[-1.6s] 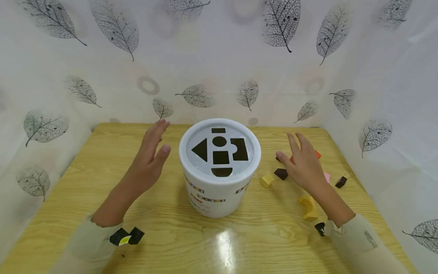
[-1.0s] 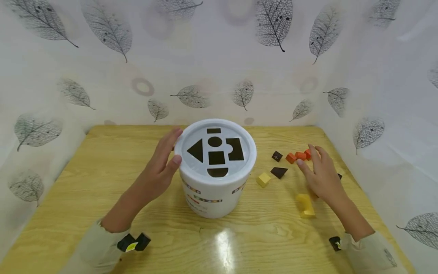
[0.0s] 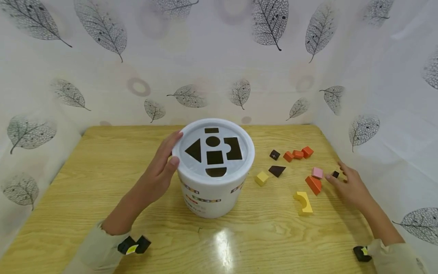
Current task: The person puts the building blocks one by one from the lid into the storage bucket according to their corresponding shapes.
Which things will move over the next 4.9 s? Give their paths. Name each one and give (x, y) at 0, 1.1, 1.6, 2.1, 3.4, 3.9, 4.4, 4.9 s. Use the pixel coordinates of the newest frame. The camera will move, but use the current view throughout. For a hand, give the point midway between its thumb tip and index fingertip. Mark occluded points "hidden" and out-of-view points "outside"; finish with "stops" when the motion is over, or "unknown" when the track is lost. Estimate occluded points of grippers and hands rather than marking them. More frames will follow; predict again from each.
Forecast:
dark brown rectangular block: (335, 175) (334, 177) (333, 170) (309, 155) (279, 148) (256, 129) (230, 121) (213, 124)
right hand: (333, 167) (335, 174) (334, 167) (310, 153) (280, 146) (258, 127) (231, 120) (213, 122)

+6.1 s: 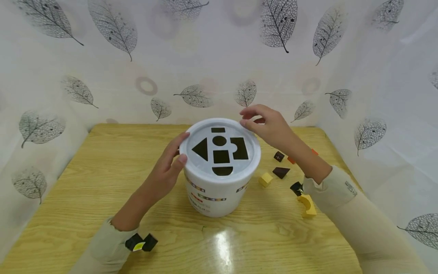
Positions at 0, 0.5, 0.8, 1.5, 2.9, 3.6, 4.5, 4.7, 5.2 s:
dark brown block with plus sign: (279, 157) (279, 157) (279, 157) (279, 157) (281, 144) (264, 122) (223, 122) (219, 124) (218, 128)
right hand: (241, 119) (270, 130) (280, 138) (281, 153) (283, 142) (267, 119) (224, 120) (220, 122) (217, 125)

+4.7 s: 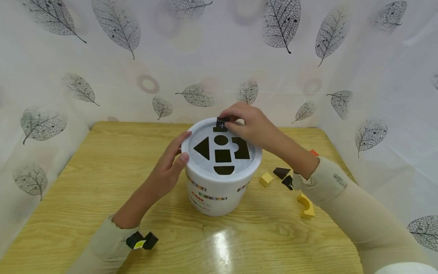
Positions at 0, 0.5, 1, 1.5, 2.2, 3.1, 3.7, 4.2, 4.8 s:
small orange block: (293, 159) (293, 159) (293, 159) (293, 159) (293, 159) (293, 159) (293, 159) (293, 154) (284, 134)
right hand: (222, 122) (219, 125) (237, 119) (272, 126) (296, 145) (295, 158) (294, 158) (296, 151) (286, 133)

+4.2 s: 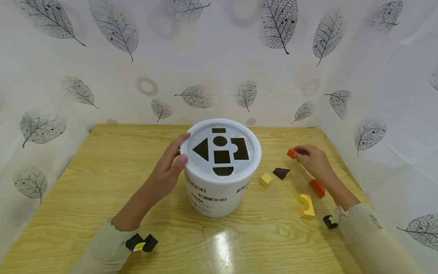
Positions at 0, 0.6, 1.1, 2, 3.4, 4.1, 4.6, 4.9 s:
small orange block: (292, 154) (282, 135) (258, 124) (220, 125) hidden hidden hidden hidden
right hand: (295, 151) (284, 133) (262, 122) (221, 124) (267, 135) (270, 166) (267, 176) (268, 178)

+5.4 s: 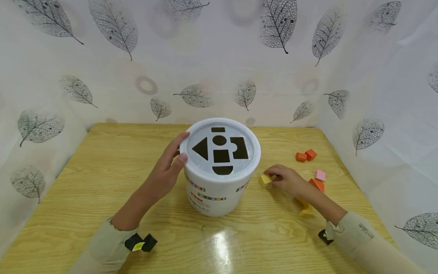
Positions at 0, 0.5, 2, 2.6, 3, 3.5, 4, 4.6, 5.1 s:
yellow cube block: (265, 180) (268, 177) (258, 137) (225, 149) (220, 153) hidden hidden hidden hidden
right hand: (266, 180) (268, 176) (261, 137) (227, 148) (222, 153) (231, 148) (269, 143) (283, 158) (286, 167)

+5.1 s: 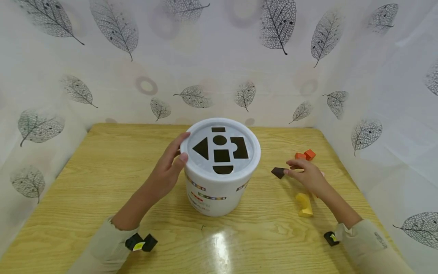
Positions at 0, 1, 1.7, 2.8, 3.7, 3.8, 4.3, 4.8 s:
dark brown triangular block: (279, 173) (281, 171) (285, 168) (280, 167) (272, 175) (272, 174) (276, 161) (276, 155)
right hand: (285, 167) (284, 168) (286, 161) (278, 159) (276, 172) (277, 172) (282, 161) (283, 155)

